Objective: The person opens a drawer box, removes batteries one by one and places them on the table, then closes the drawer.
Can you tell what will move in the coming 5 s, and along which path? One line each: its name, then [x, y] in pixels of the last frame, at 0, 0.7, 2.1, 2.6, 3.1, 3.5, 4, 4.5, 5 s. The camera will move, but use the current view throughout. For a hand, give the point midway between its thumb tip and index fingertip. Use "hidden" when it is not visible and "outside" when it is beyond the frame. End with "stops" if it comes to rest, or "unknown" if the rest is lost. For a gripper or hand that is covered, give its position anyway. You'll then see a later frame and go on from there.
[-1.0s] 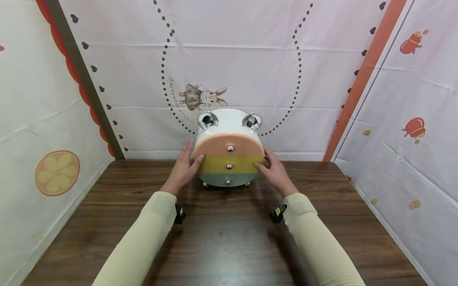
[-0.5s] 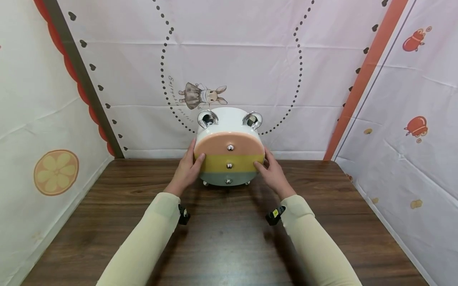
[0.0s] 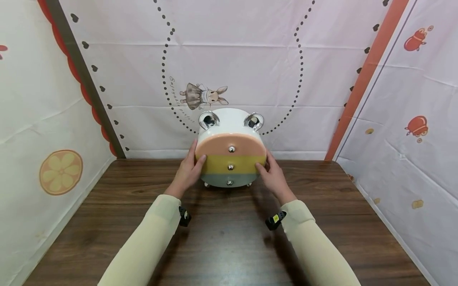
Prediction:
left hand: [197, 147] [197, 151] [201, 138] [206, 136] [209, 136] [209, 137] [205, 133] stops
right hand: [257, 154] [259, 158] [254, 152] [248, 154] [241, 153] [234, 154] [226, 153] stops

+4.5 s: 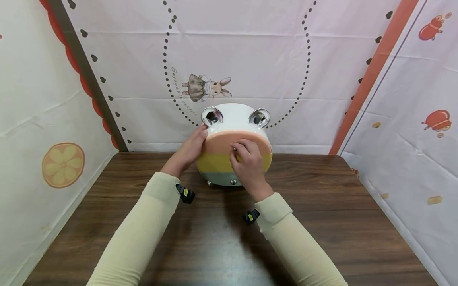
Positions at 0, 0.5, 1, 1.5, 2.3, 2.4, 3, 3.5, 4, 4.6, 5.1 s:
peach drawer with silver knob: [235, 145] [236, 145] [237, 148] [237, 151] [237, 158] [237, 158] [237, 165] [238, 168] stops
right hand: [228, 148] [229, 148] [230, 152] [230, 157] [231, 164] [232, 165] [231, 173] [232, 177] [231, 177] [237, 171] [249, 152]

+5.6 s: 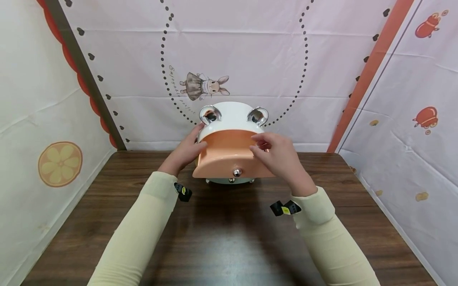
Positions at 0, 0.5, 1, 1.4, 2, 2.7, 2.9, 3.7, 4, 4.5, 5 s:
white battery: hidden hidden hidden hidden hidden hidden hidden [250, 146] [257, 144] [266, 146] [273, 151]
right hand: [249, 144] [246, 145] [248, 153] [246, 156] [236, 157] [239, 156] [239, 157] [243, 147] [249, 145] [258, 145] [267, 146]

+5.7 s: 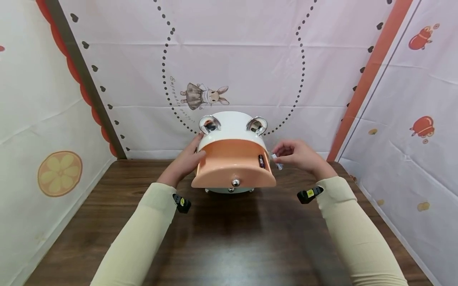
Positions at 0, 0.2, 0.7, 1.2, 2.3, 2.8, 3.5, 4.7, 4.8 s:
white battery: [277, 161] [278, 164] [280, 169] [277, 174] [274, 188] [273, 191] stops
right hand: [271, 157] [272, 160] [273, 166] [272, 171] [269, 182] [266, 186] [266, 186] [267, 171] [267, 169]

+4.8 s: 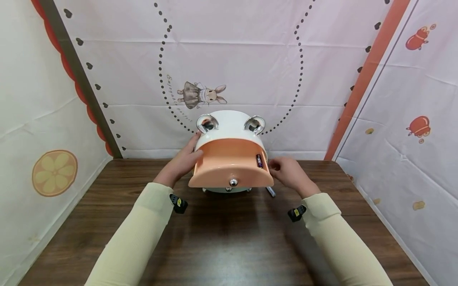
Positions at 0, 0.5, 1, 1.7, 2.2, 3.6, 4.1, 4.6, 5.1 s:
black and red battery: [259, 160] [259, 160] [259, 160] [259, 160] hidden [246, 163] [252, 154] [260, 151] [267, 151]
right hand: [265, 169] [266, 162] [264, 156] [256, 162] [249, 165] [240, 167] [246, 157] [256, 153] [263, 152]

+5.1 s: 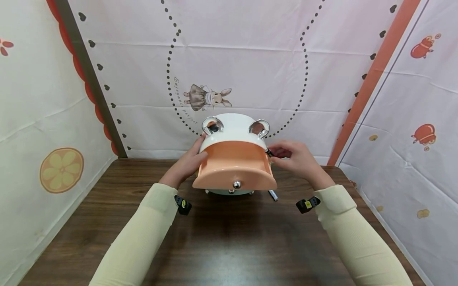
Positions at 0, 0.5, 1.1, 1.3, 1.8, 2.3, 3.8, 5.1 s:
black and red battery: [271, 154] [274, 157] [279, 160] [279, 162] [280, 168] [280, 174] [278, 193] [279, 194]
right hand: [267, 154] [270, 157] [276, 161] [276, 163] [277, 170] [278, 175] [278, 194] [277, 192]

